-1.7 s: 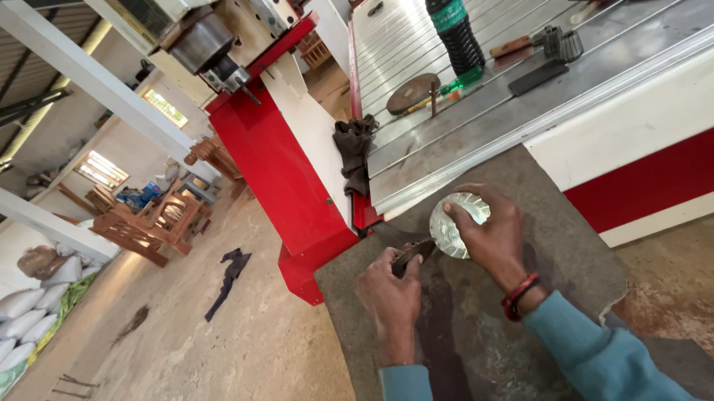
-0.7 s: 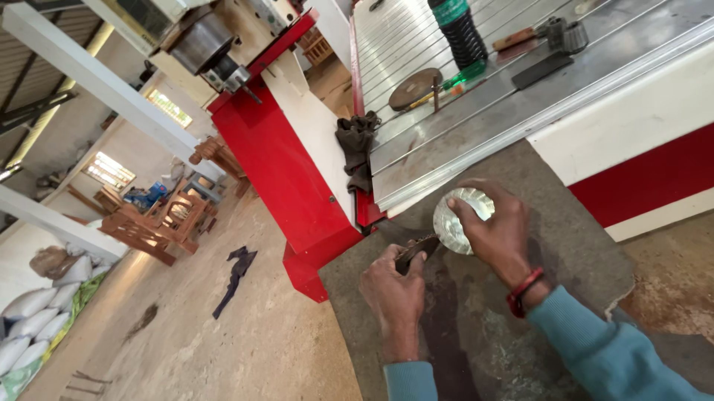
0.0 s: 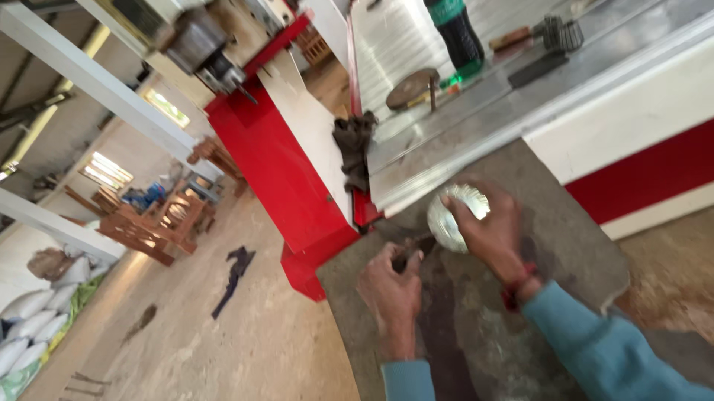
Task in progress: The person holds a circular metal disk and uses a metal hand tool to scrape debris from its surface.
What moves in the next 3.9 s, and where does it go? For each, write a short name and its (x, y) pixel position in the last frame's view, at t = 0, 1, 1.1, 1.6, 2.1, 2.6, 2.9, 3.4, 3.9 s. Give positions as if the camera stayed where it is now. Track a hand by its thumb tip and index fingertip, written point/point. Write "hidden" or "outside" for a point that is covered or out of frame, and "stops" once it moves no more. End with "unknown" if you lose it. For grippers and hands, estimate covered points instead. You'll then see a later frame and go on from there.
shiny silver grinding disk: (459, 217) (461, 221) (447, 205) (451, 211) (453, 211) (474, 210) (464, 221) (465, 224) (483, 197)
right hand: (447, 198)/(457, 183) (449, 200)/(461, 184) (436, 186)/(446, 170) (440, 190)/(450, 174) (445, 190)/(455, 172) (464, 190)/(474, 176) (450, 204)/(460, 186) (450, 207)/(459, 189) (467, 184)/(479, 164)

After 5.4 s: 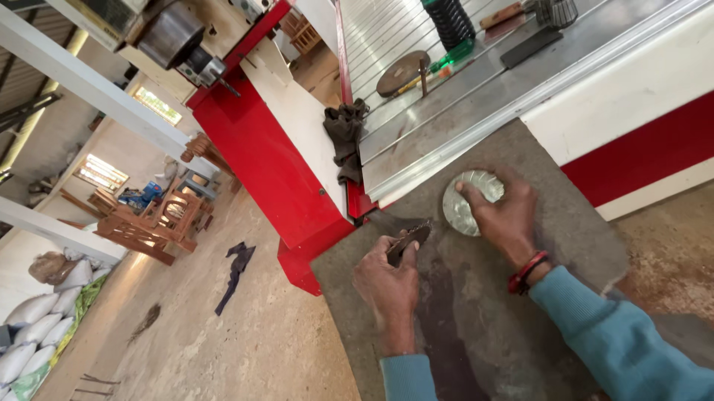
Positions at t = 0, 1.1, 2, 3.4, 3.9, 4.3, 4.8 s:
shiny silver grinding disk: (474, 203) (458, 211) (444, 201) (441, 197) (454, 199) (443, 196) (448, 200)
right hand: (459, 182)/(473, 167) (442, 192)/(452, 174) (432, 184)/(442, 164) (427, 178)/(436, 159) (445, 181)/(456, 160) (434, 181)/(442, 164) (437, 182)/(446, 163)

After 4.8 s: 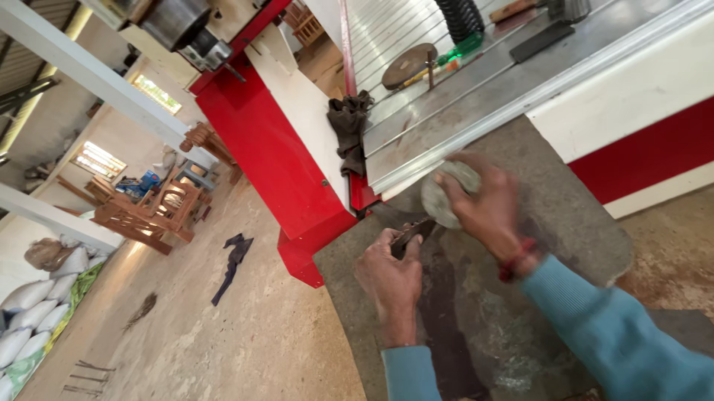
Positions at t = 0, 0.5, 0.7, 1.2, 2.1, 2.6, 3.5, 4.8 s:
shiny silver grinding disk: (451, 194) (452, 192) (454, 198) (453, 193) (453, 196) (488, 178) (462, 270) (459, 196)
left hand: (418, 237)/(407, 241) (417, 237)/(408, 241) (417, 238)/(407, 242) (416, 236)/(407, 238) (417, 238)/(408, 242) (418, 237)/(402, 235) (410, 232)/(398, 236) (409, 229)/(400, 227)
right hand: (440, 175)/(449, 156) (439, 171)/(448, 155) (442, 178)/(453, 158) (441, 173)/(450, 157) (441, 176)/(451, 158) (477, 156)/(484, 147) (425, 263)/(426, 217) (437, 181)/(450, 161)

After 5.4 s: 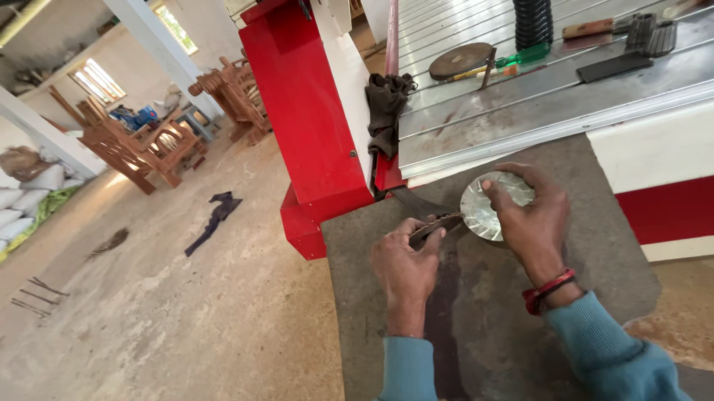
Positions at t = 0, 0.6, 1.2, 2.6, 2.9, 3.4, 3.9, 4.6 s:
shiny silver grinding disk: (496, 205) (488, 201) (486, 200) (505, 217) (501, 220) (498, 213) (486, 201) (498, 207)
left hand: (441, 229)/(431, 227) (444, 238)/(431, 241) stops
right hand: (487, 187)/(498, 172) (483, 181)/(498, 166) (482, 175)/(495, 163) (490, 202)/(503, 184) (485, 205)/(501, 187) (487, 192)/(503, 179) (476, 181)/(492, 166) (489, 187)/(504, 169)

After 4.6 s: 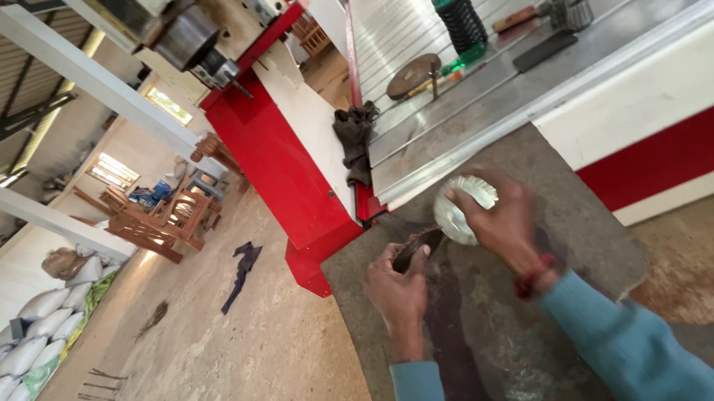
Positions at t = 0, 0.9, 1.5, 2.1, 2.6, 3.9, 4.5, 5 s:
shiny silver grinding disk: (465, 209) (456, 202) (453, 199) (504, 190) (479, 214) (451, 199) (460, 205) (457, 205)
right hand: (451, 192)/(462, 172) (444, 186)/(456, 168) (442, 182)/(454, 167) (496, 169)/(502, 153) (462, 203)/(470, 180) (440, 185)/(450, 167) (448, 190)/(460, 170) (444, 189)/(456, 169)

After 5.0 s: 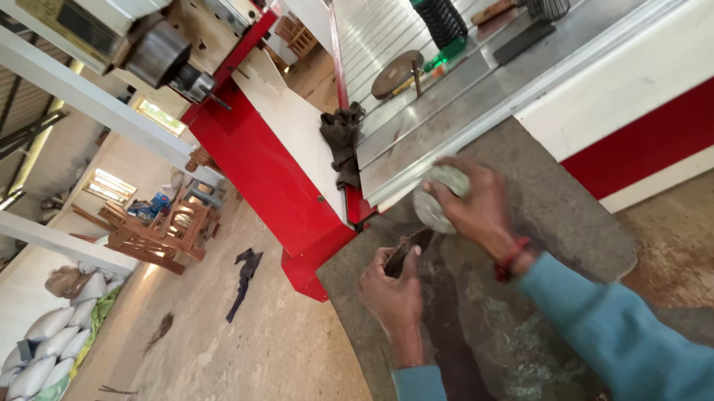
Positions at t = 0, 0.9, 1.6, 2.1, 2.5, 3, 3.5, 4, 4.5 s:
shiny silver grinding disk: (442, 199) (435, 190) (435, 194) (452, 205) (450, 204) (435, 193) (455, 207) (435, 193) (444, 201)
right hand: (428, 184)/(438, 163) (424, 176)/(432, 158) (425, 180)/(432, 162) (436, 188)/(444, 171) (437, 185)/(446, 168) (424, 179)/(431, 160) (443, 188)/(450, 172) (424, 178)/(432, 160) (430, 184)/(437, 164)

